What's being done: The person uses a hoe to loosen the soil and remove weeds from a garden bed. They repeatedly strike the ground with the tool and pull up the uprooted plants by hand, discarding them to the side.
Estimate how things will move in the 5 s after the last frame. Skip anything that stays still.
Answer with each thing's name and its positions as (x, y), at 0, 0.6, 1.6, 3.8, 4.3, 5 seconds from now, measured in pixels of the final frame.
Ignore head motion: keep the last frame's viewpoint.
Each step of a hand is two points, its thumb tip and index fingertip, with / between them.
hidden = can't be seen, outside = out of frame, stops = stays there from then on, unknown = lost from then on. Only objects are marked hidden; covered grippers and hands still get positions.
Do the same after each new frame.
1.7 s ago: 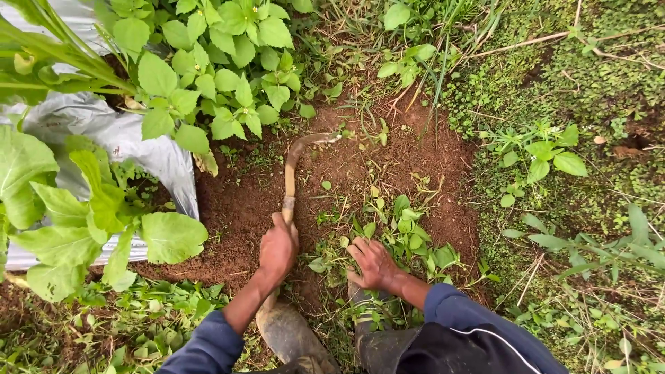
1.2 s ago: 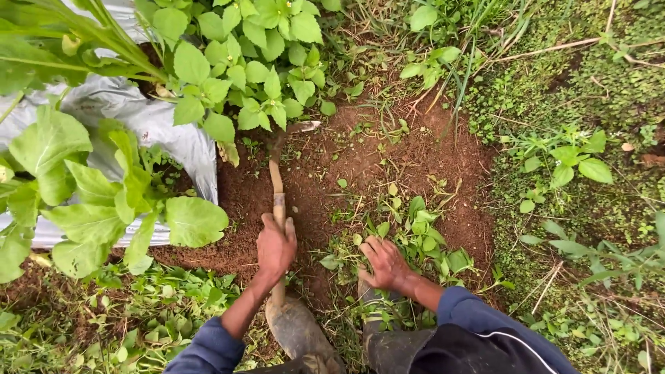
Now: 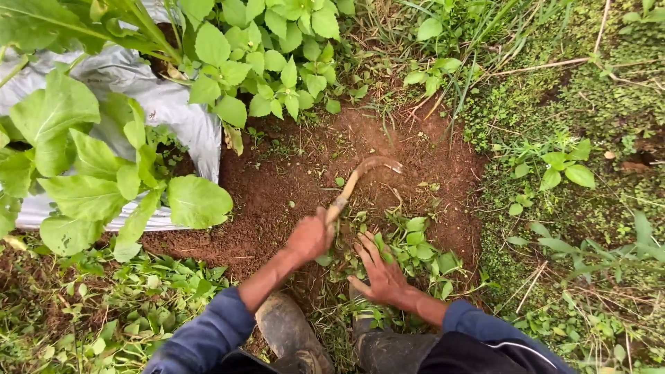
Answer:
sickle hoe with wooden handle: (341, 201) (316, 175) (274, 223) (227, 242) (227, 241) (236, 228)
handful of small leafy weeds: hidden hidden hidden (308, 131) (306, 136) (309, 117)
left hand: (330, 227)/(329, 227) (332, 197)/(324, 199) (273, 247)/(267, 249) (248, 261)/(244, 262) (249, 259)/(244, 260) (255, 251)/(249, 253)
right hand: (347, 281)/(356, 245) (349, 279)/(352, 249) (339, 236)/(344, 212) (259, 174)/(260, 159) (267, 174)/(276, 165) (290, 127)/(297, 138)

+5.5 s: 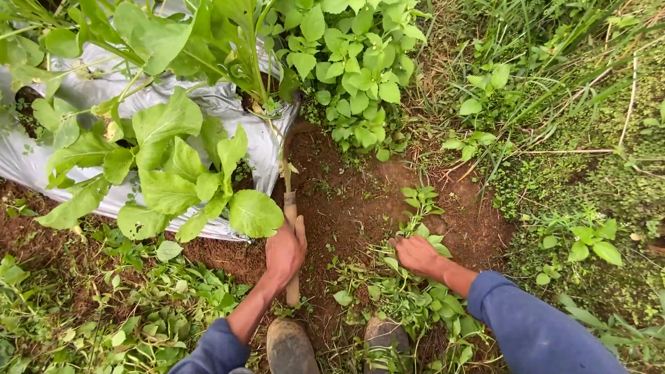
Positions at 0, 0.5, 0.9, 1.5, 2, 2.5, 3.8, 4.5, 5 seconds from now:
sickle hoe with wooden handle: (290, 203) (307, 234) (300, 245) (296, 238) (334, 239) (323, 238) (314, 246) (281, 248) (277, 244)
handful of small leafy weeds: (420, 216) (418, 211) (389, 184) (381, 171) (405, 226) (404, 222) (402, 217) (401, 217) (383, 197)
left hand: (301, 225)/(299, 234) (310, 257)/(306, 249) (312, 272)/(310, 276) (309, 257)/(304, 262) (342, 259)/(336, 268) (328, 251)/(328, 263) (315, 265)/(311, 273) (284, 272)/(275, 276) (278, 267)/(270, 268)
right hand: (395, 244)/(402, 257) (386, 253)/(399, 248) (367, 207)/(365, 206) (365, 190)/(373, 203) (390, 261)/(385, 253) (389, 255)/(387, 257) (385, 247)/(395, 262) (393, 251)/(393, 263) (382, 229)/(365, 190)

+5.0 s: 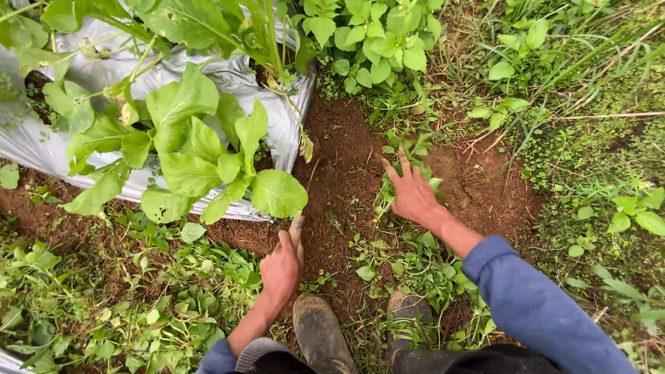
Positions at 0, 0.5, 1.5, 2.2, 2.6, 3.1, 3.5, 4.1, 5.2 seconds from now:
sickle hoe with wooden handle: (297, 222) (284, 246) (289, 252) (301, 189) (314, 170) (356, 145) (353, 156) (352, 158) (372, 150)
handful of small leafy weeds: (407, 171) (370, 226) (341, 246) hidden hidden hidden hidden hidden hidden
pile of uprooted leafy weeds: (426, 270) (426, 270) (403, 271) (380, 264) stops
tuft of thin grassy weeds: hidden hidden hidden hidden hidden (387, 102) (386, 108) (422, 148) (426, 151)
left hand: (300, 246)/(291, 247) (291, 266)/(276, 267) (282, 281)/(277, 278) (307, 230)/(292, 242) (312, 203)/(302, 214) (360, 163)/(367, 176) (364, 179)/(352, 185) (363, 179)/(353, 185) (366, 181)/(360, 179)
right hand: (405, 204)/(386, 165) (374, 256)/(362, 233) (344, 263)/(342, 253) (359, 91)/(351, 74) (417, 116)/(395, 94) (393, 106)/(393, 101) (394, 115)/(391, 117) (431, 158)/(435, 158) (438, 155)/(443, 150)

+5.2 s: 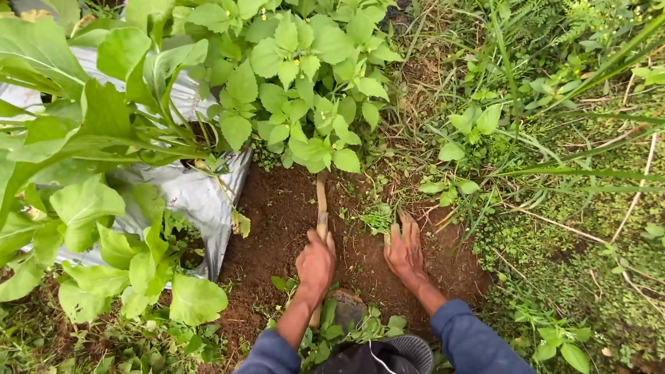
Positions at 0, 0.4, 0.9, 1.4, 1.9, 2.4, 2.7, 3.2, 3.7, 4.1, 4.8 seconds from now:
sickle hoe with wooden handle: (322, 216) (325, 196) (337, 202) (350, 216) (351, 232) (366, 228) (383, 188) (387, 180) (384, 179) (389, 194) (394, 199)
tuft of thin grassy weeds: (378, 219) (378, 219) (378, 219) (378, 219) (426, 223) (418, 226) stops
left hand: (312, 253)/(309, 247) (334, 217)/(325, 218) (351, 220)/(341, 225) (360, 236)/(348, 241) (351, 259)/(342, 254) (371, 247)/(359, 249) (389, 210)/(382, 212) (389, 203)/(382, 204) (386, 198)/(383, 204) (393, 216)/(385, 218) (388, 229)/(382, 226)
right hand: (386, 233)/(392, 225) (384, 233)/(391, 226) (387, 237)/(395, 230) (390, 236)/(396, 229) (441, 233)/(443, 233) (437, 239)/(439, 235) (439, 238)/(442, 231) (438, 235)/(442, 228) (441, 237)/(446, 228) stops

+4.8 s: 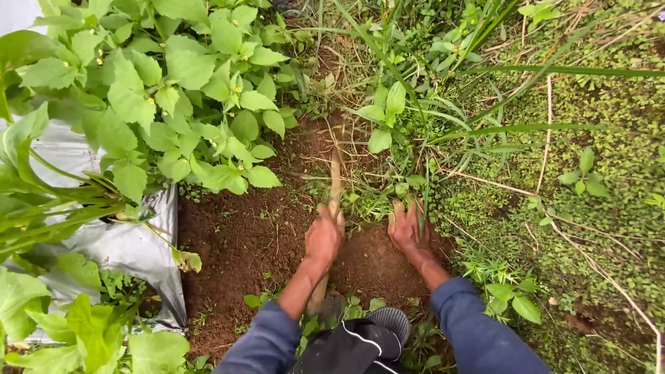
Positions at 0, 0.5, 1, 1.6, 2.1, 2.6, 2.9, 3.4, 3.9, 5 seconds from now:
sickle hoe with wooden handle: (336, 193) (335, 214) (328, 231) (286, 231) (294, 224) (311, 234) (280, 286) (239, 274) (267, 255) (282, 248)
tuft of thin grassy weeds: (373, 205) (373, 205) (373, 205) (373, 205) (373, 205) (373, 205) (372, 218) (317, 248) (330, 256) (338, 252)
left hand: (335, 226)/(331, 224) (337, 244)/(328, 232) (329, 254)/(323, 254) (292, 256)/(284, 255) (296, 248)/(289, 247) (310, 249)/(310, 260) (277, 304)/(266, 302) (250, 297)/(243, 297) (277, 274)/(266, 278) (289, 266)/(279, 269)
right hand: (398, 217)/(400, 204) (396, 212)/(396, 203) (397, 214)/(396, 202) (394, 215)/(396, 200) (397, 214)/(396, 205) (395, 213)/(394, 204) (385, 220)/(385, 207) (328, 278)/(322, 260) (326, 276)/(336, 257) (335, 275)/(339, 240)

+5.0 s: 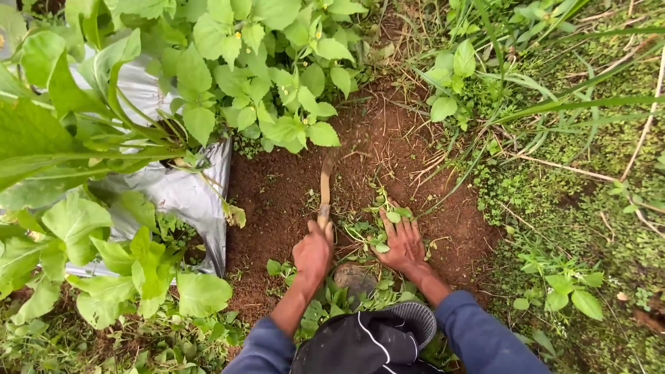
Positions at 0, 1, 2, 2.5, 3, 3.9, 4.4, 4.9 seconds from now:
sickle hoe with wooden handle: (324, 210) (329, 175) (266, 246) (238, 281) (267, 255) (276, 249) (247, 237) (255, 213)
tuft of thin grassy weeds: (374, 226) (374, 226) (328, 243) (296, 285) hidden hidden hidden hidden
tall bushy broadleaf weed: (270, 64) (270, 64) (270, 64) (270, 64) (270, 64) (274, 49) (300, 47) (304, 42)
left hand: (330, 229)/(318, 231) (327, 206)/(318, 200) (271, 269)/(264, 271) (237, 300)/(231, 319) (245, 288)/(269, 270) (276, 277)/(273, 259) (237, 247)/(243, 267) (256, 230)/(275, 240)
right hand: (371, 246)/(381, 211) (370, 244)/(389, 204) (347, 263)/(343, 247) (302, 224)/(296, 208) (266, 129)/(242, 121) (219, 123)/(205, 111) (279, 105)/(267, 100) (310, 133)/(323, 131)

